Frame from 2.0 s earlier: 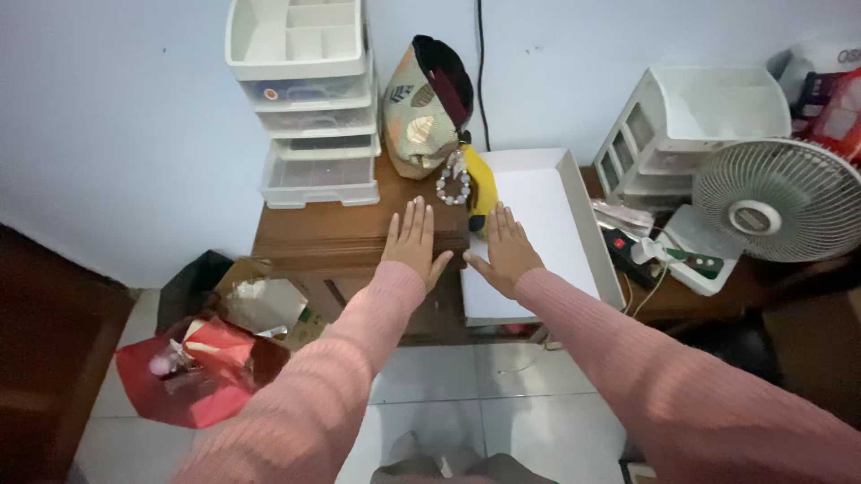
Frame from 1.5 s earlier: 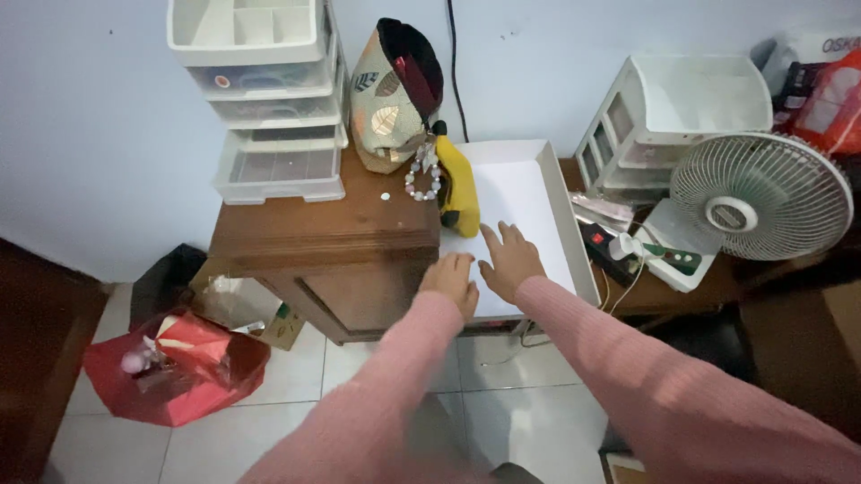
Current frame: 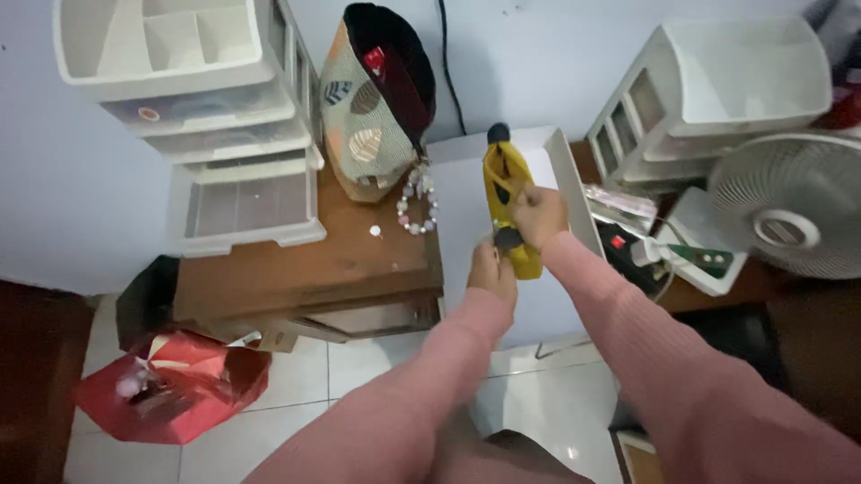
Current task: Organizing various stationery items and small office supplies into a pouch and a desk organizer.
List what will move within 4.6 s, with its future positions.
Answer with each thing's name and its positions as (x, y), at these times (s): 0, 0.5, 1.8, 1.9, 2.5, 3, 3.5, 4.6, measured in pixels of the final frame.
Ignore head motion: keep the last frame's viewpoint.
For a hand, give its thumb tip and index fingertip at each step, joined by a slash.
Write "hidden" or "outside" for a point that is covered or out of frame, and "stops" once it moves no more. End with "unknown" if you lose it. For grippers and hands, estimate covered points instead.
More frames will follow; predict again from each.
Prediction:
yellow banana-shaped pouch: (511, 202) (483, 254) (370, 226) (372, 224) (381, 222) (385, 219) (391, 228) (400, 230)
red cutter with white packet: hidden hidden (370, 210) (370, 210) (355, 190) (363, 199) (375, 182) (523, 271)
left hand: (504, 256)/(499, 245) (491, 217)/(482, 229) (338, 217)/(326, 180) (336, 216)/(326, 180) (322, 180)/(341, 184) (324, 172)/(350, 181) (323, 170)/(345, 183) (356, 179)/(346, 179)
right hand: (520, 198)/(522, 203) (507, 299)/(543, 314) (412, 205)/(395, 154) (421, 201)/(403, 148) (331, 201)/(357, 192) (363, 217)/(370, 202) (378, 172)/(378, 145) (554, 249)/(551, 255)

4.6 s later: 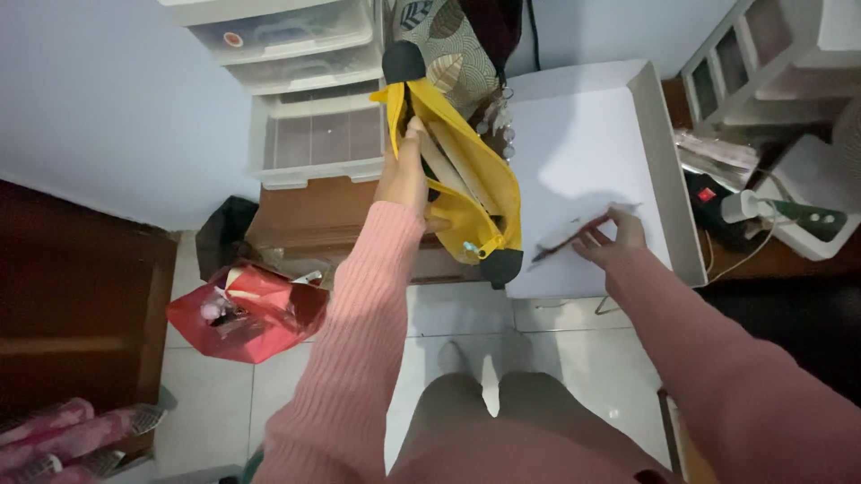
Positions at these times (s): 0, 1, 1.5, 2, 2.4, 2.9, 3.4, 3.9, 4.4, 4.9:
yellow banana-shaped pouch: (455, 181) (455, 171) (457, 173) (451, 187) (457, 174) (459, 178) (454, 181) (444, 164) (447, 162) (448, 173)
red cutter with white packet: (576, 234) (567, 266) stops
folded white paper: (451, 164) (426, 156) (422, 127) (504, 110) (615, 194) (601, 245) (628, 273) stops
bunch of blue and green pens with paper slip: hidden hidden hidden hidden (460, 177) (460, 177) (460, 177) (460, 177) (427, 153) (438, 153)
left hand: (411, 123)/(398, 124) (408, 144)/(420, 139) (416, 139)/(418, 132) (421, 144)/(415, 128) (417, 141)/(414, 131) (425, 156)/(408, 131) (427, 171)/(399, 134) (419, 170)/(400, 133) (418, 171)/(397, 135) (420, 164)/(401, 138)
right hand: (613, 212)/(609, 219) (431, 190)/(465, 168) (459, 164)/(466, 150) (542, 124)/(533, 112) (621, 203)/(614, 189) (612, 257)/(614, 255) (585, 186)/(590, 177) (442, 196)/(451, 183) (436, 182)/(444, 167) (436, 186)/(454, 156)

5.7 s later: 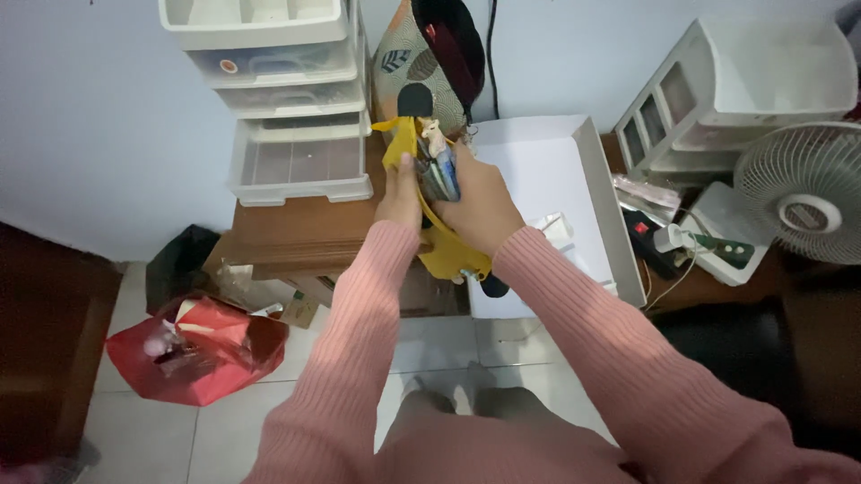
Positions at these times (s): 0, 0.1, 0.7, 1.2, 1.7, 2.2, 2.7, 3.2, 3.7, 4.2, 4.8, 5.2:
yellow banana-shaped pouch: (437, 222) (436, 222) (440, 216) (453, 208) (453, 201) (457, 194) (464, 189) (467, 181) (469, 184) (468, 185) (460, 188) (445, 201)
bunch of blue and green pens with paper slip: (439, 164) (438, 162) (454, 142) (520, 148) (536, 148) (630, 168) (588, 239) (563, 235) (580, 239) (574, 249) stops
left hand: (401, 155)/(391, 162) (402, 159)/(393, 162) (397, 144)/(392, 144) (421, 151)/(408, 126) (429, 161)/(421, 140) (440, 175)/(430, 133) (445, 179)/(441, 131) (473, 182)/(455, 127) (472, 182)/(453, 128) (473, 184)/(454, 127) (436, 190)/(445, 126) (409, 199)/(421, 135)
right hand: (429, 195)/(443, 153) (434, 195)/(445, 155) (438, 187)/(450, 147) (501, 136)/(519, 118) (530, 125)/(527, 126) (646, 145)/(637, 143) (590, 222)/(590, 222) (559, 228)/(559, 232) (574, 231)/(573, 234) (575, 251)/(576, 251) (595, 256)/(599, 251) (459, 171)/(446, 163)

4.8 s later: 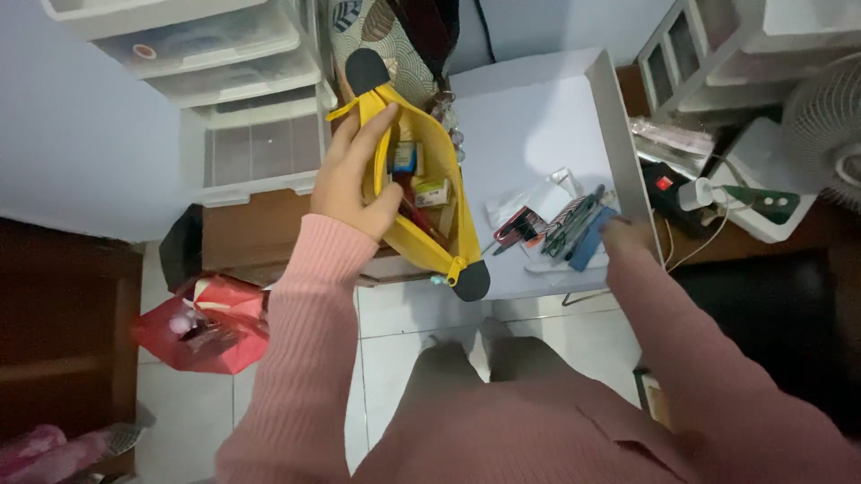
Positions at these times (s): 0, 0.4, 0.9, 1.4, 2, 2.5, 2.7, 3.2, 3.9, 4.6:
yellow banana-shaped pouch: (417, 181) (400, 199) (385, 179) (389, 178) (390, 194) (387, 208) (384, 212) (395, 201) (400, 202) (411, 180)
bunch of red, black and white pens with eraser: (417, 215) (417, 215) hidden hidden (380, 189) (371, 178) (377, 171) (449, 135) (544, 158) (526, 189)
left hand: (391, 186)/(389, 108) (359, 199)/(359, 124) (336, 208)/(339, 135) (336, 211)/(338, 135) (342, 207)/(344, 127) (344, 193)/(340, 111) (340, 194)/(331, 104) (347, 191)/(341, 105) (360, 192)/(352, 112) (378, 165)/(382, 106)
right hand: (604, 224)/(608, 217) (405, 169)/(388, 159) (370, 222)/(385, 197) (369, 209)/(385, 202) (380, 197)/(391, 183) (388, 208)/(391, 164) (382, 201)/(388, 146) (446, 102)/(426, 97) (556, 122)/(545, 124) (518, 180)/(517, 191)

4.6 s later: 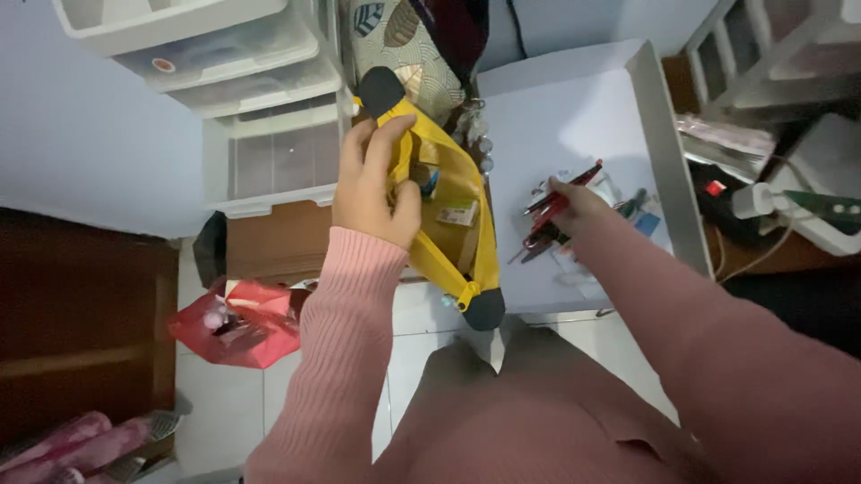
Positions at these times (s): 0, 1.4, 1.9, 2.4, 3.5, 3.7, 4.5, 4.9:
yellow banana-shaped pouch: (437, 202) (444, 205) (443, 210) (428, 230) (417, 233) (430, 244) (454, 232) (490, 227)
bunch of red, black and white pens with eraser: (562, 195) (576, 180) (576, 193) stops
green-white eraser with pale stick: (456, 214) (456, 214) (456, 214) hidden hidden (456, 219) (605, 236) (596, 228)
left hand: (401, 184)/(405, 120) (405, 184)/(407, 120) (400, 206)/(393, 127) (425, 262)/(408, 199) (412, 268)/(363, 176) (411, 251)/(360, 177) (422, 245)/(384, 155) (445, 246)/(427, 143)
right hand: (552, 183)/(550, 194) (544, 216)/(548, 192) (557, 229)/(558, 211) (447, 226)/(436, 208) (453, 240)/(453, 232) (472, 228)/(465, 201) (618, 233)/(612, 233) (598, 218)/(596, 225)

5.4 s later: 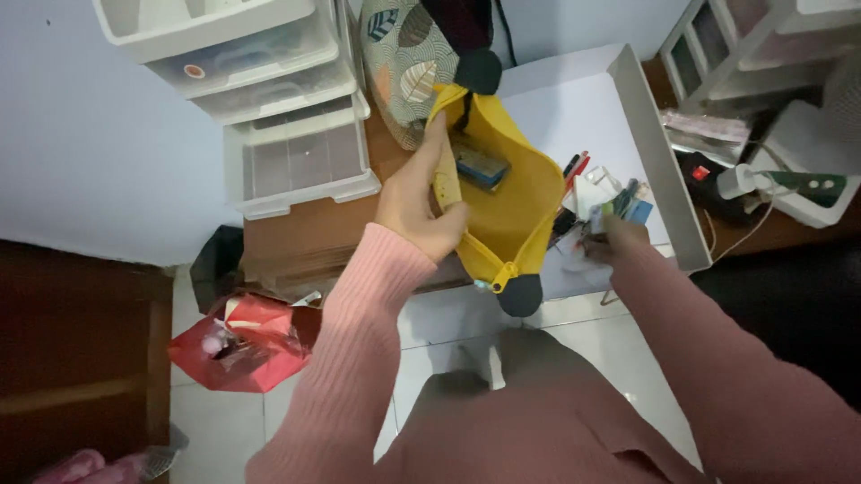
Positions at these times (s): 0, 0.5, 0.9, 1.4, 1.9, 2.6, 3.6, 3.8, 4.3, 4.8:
yellow banana-shaped pouch: (498, 186) (479, 217) (474, 213) (474, 216) (521, 188) (529, 131) (576, 211) (587, 226) (623, 182) (581, 96)
small blue and clear box: (479, 164) (479, 164) (485, 175) (492, 189) (650, 130) (595, 203) hidden hidden hidden hidden
left hand: (456, 204)/(434, 110) (440, 216)/(416, 122) (447, 234)/(421, 142) (446, 222)/(417, 130) (484, 207)/(463, 101) (504, 162)/(477, 56) (533, 249)/(558, 149) (549, 261)/(584, 166) (567, 213)/(601, 118) (557, 114)/(547, 23)
right hand: (610, 212)/(602, 226) (476, 199)/(455, 184) (470, 194)/(477, 188) (499, 229)/(509, 178) (685, 135)/(626, 155) (591, 211)/(615, 211) (530, 260)/(526, 238) (523, 261)/(515, 236) (547, 207)/(540, 192) (672, 148)/(657, 138)

